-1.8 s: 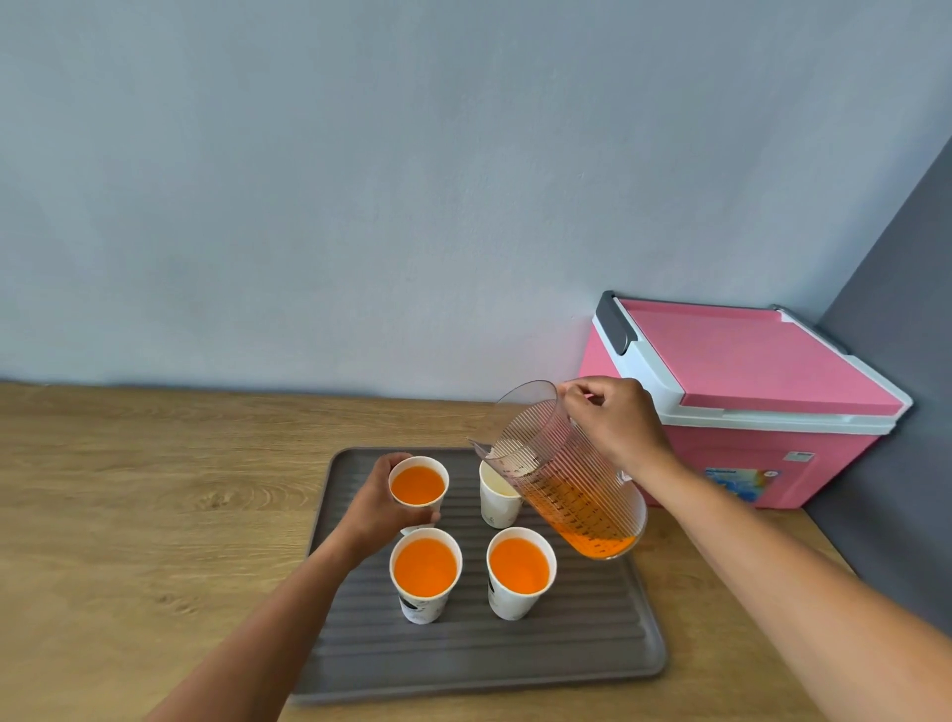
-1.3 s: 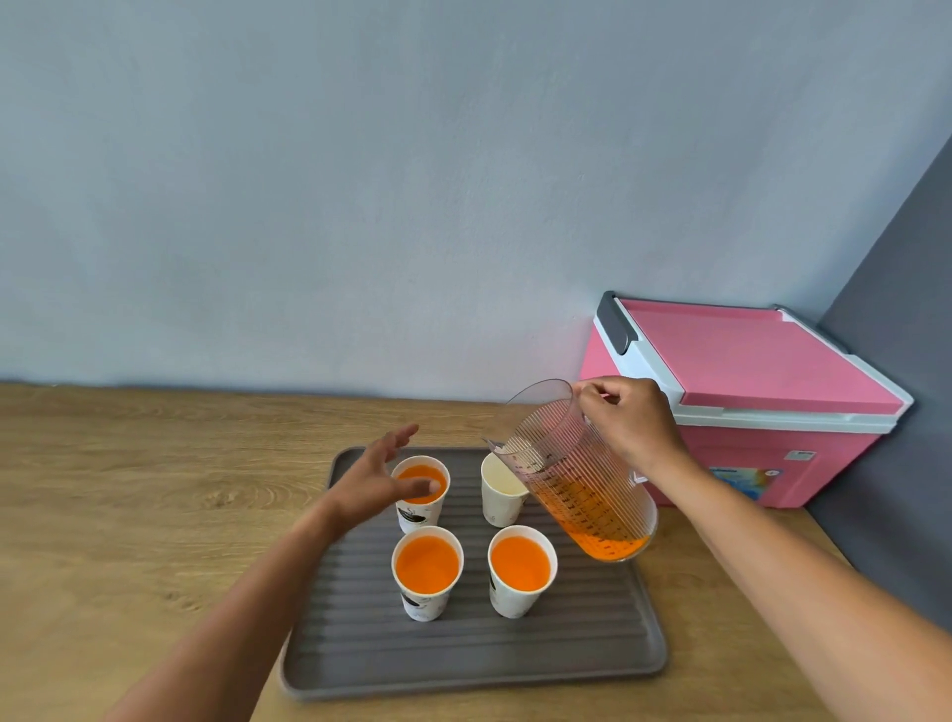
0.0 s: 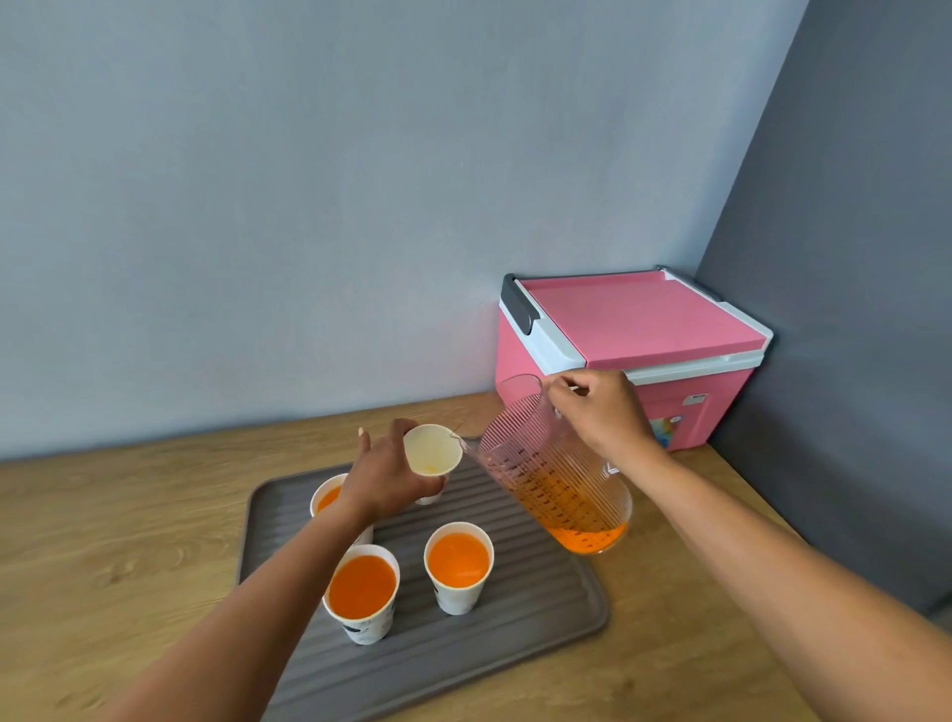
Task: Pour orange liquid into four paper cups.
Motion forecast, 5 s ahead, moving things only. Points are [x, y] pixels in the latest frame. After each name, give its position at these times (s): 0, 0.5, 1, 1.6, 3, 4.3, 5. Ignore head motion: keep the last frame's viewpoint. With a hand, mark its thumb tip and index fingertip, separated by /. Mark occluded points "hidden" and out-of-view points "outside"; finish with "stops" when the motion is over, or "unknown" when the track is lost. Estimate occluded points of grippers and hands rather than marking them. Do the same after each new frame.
clear plastic measuring jug: [553, 470] [568, 459] stops
white paper cup: [431, 462] [441, 461] [445, 470] [446, 475] stops
left hand: [446, 477]/[416, 424] [459, 485]/[430, 421] [462, 492]/[437, 430] stops
right hand: [549, 381]/[545, 408] [529, 372]/[536, 396] [514, 375]/[537, 397] [506, 378]/[519, 400] stops

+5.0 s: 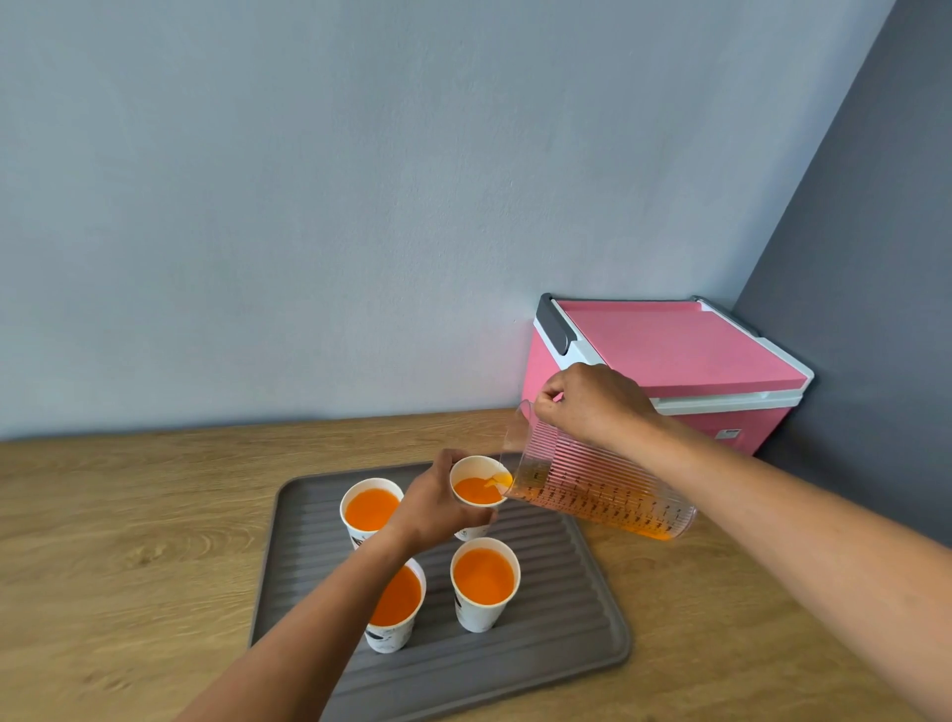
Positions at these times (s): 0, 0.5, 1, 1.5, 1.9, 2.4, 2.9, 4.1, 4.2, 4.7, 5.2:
clear plastic measuring jug: [599, 479] [601, 479] [602, 479] [603, 480] [602, 480] [602, 488] [599, 503] [589, 506] [595, 506] [681, 522] [761, 523]
left hand: [497, 512]/[469, 450] [499, 512]/[470, 453] [498, 511]/[468, 454] [502, 512]/[470, 457] [502, 514]/[471, 458] [501, 514]/[473, 456] [498, 510]/[473, 453] [490, 506]/[456, 428] [520, 483]/[477, 406] [707, 544]/[640, 458] [777, 533]/[723, 459]
right hand: [545, 396]/[553, 415] [547, 397]/[561, 419] [544, 397]/[552, 414] [547, 397]/[554, 415] [546, 398]/[554, 418] [554, 405]/[574, 424] [574, 417]/[590, 448] [632, 427]/[620, 443] [643, 431]/[628, 438] [755, 479]/[740, 457] [837, 495]/[821, 477]

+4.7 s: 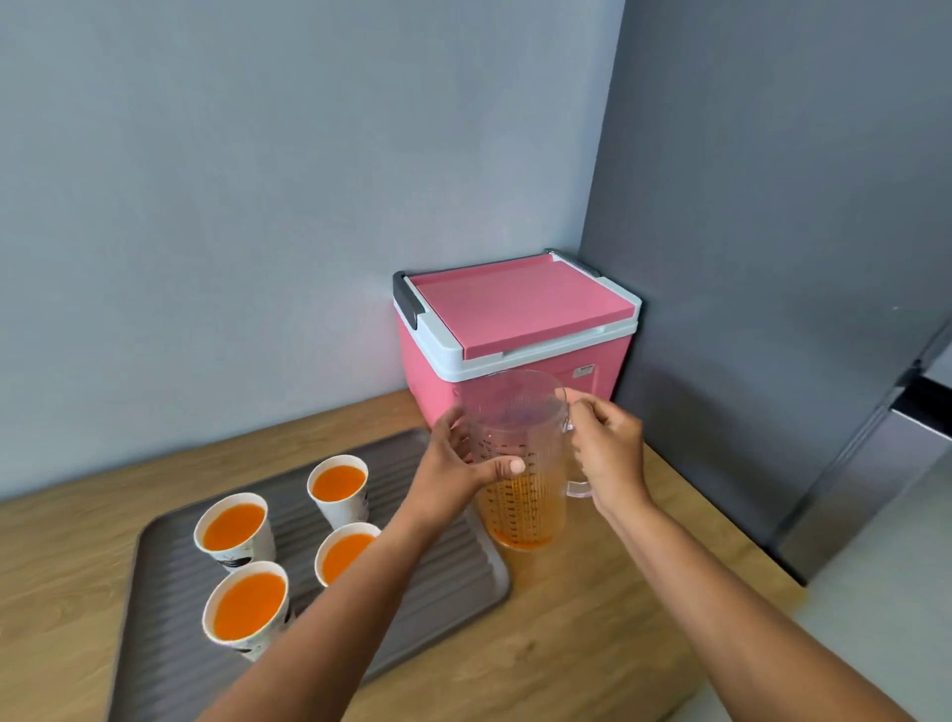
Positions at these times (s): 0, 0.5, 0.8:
clear plastic measuring jug: [516, 462] [599, 444] [602, 440]
left hand: [527, 475]/[478, 411] [604, 449]/[565, 394] [601, 445]/[568, 392]
right hand: [574, 407]/[561, 390] [654, 404]/[646, 391] [652, 408]/[643, 393]

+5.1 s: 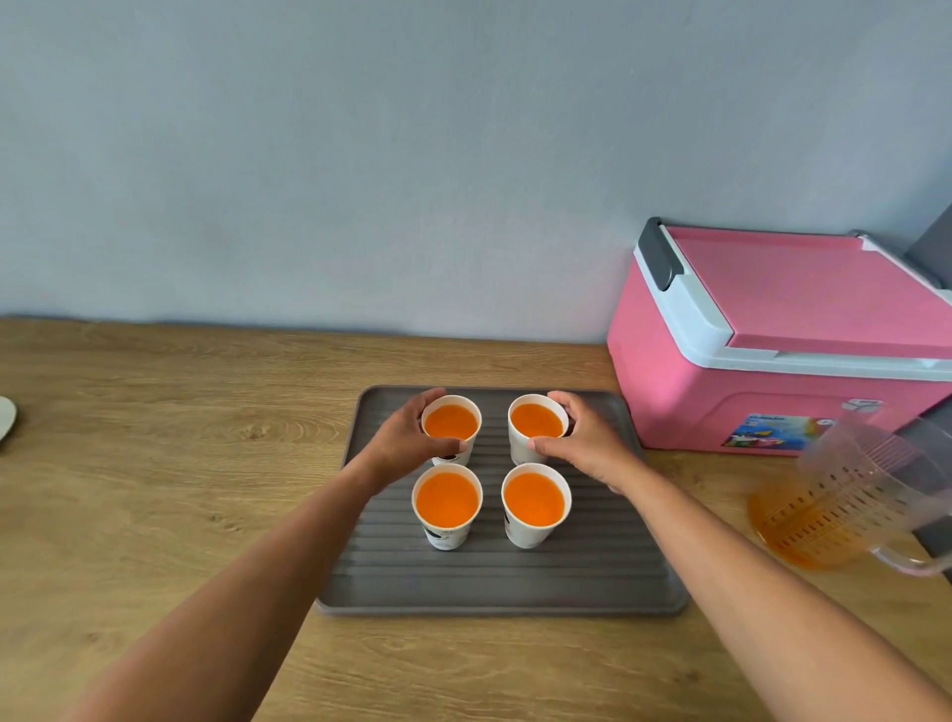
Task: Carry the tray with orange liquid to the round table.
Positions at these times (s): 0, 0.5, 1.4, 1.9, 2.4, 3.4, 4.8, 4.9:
white paper cup: [451, 429] [451, 430] [451, 430] [449, 435] [443, 451] [443, 535] hidden hidden
white paper cup: [535, 429] [536, 430] [535, 430] [532, 431] [528, 441] [560, 540] hidden hidden
white paper cup: [448, 506] [448, 506] [448, 506] [445, 509] [446, 530] [416, 663] hidden hidden
white paper cup: [534, 506] [534, 506] [534, 506] [532, 505] [538, 522] [540, 687] hidden hidden
gray ribbed tray: [498, 499] [498, 499] [495, 499] [495, 496] [496, 515] [494, 639] outside hidden
left hand: [466, 444]/[443, 391] [468, 442]/[441, 390] [361, 466]/[347, 433] [347, 472]/[345, 435] [341, 498]/[341, 456] [303, 573]/[317, 516] outside outside
right hand: [526, 444]/[544, 395] [527, 447]/[543, 401] [630, 472]/[651, 454] [648, 478]/[646, 445] [652, 482]/[645, 450] [733, 654]/[728, 601] unknown

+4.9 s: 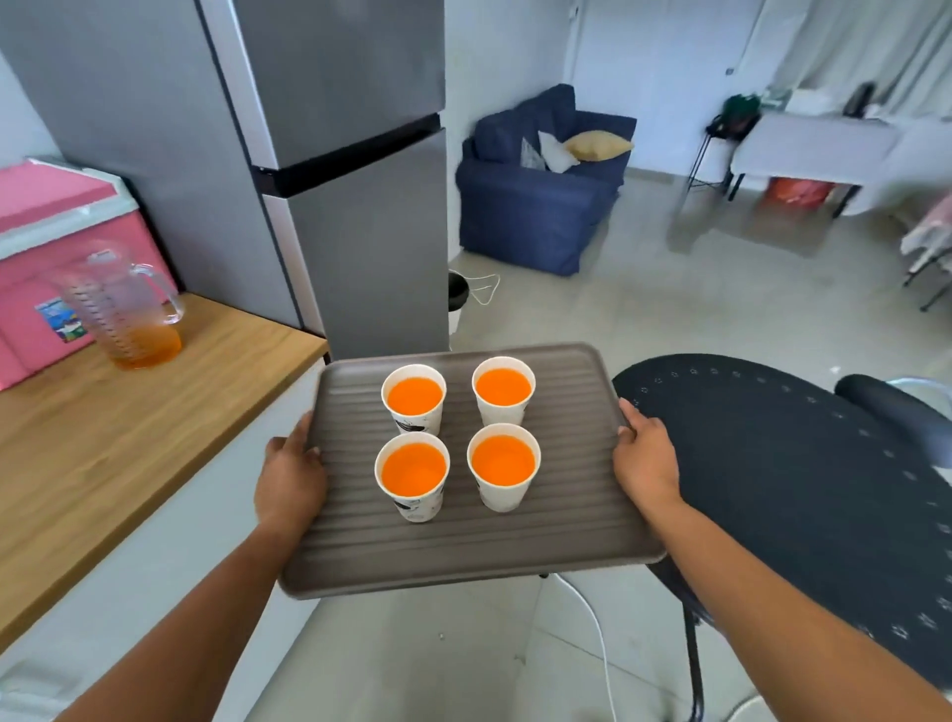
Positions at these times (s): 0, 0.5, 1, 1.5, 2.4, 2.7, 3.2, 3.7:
white paper cup: [415, 402] [575, 376] [671, 341] [748, 361] [796, 412] [790, 417] stops
white paper cup: [503, 393] [651, 395] [741, 384] [816, 413] [857, 466] [847, 470] stops
white paper cup: [414, 478] [556, 441] [635, 399] [699, 413] [741, 450] [734, 453] stops
white paper cup: [503, 467] [632, 465] [703, 446] [764, 472] [794, 509] [786, 511] stops
gray ribbed tray: [469, 469] [607, 446] [681, 410] [745, 424] [794, 458] [788, 463] stops
left hand: [311, 445]/[308, 407] [479, 392]/[488, 358] [585, 339]/[596, 318] [663, 343]/[674, 329] [720, 382]/[726, 372] [716, 386]/[721, 377] [709, 390]/[714, 380] [700, 396]/[709, 381]
right hand: [631, 425]/[625, 396] [782, 458]/[781, 428] [853, 468]/[864, 446] [919, 513]/[938, 498] [940, 558]/outside [929, 561]/[948, 559] [915, 563]/[938, 560] [891, 568]/[933, 567]

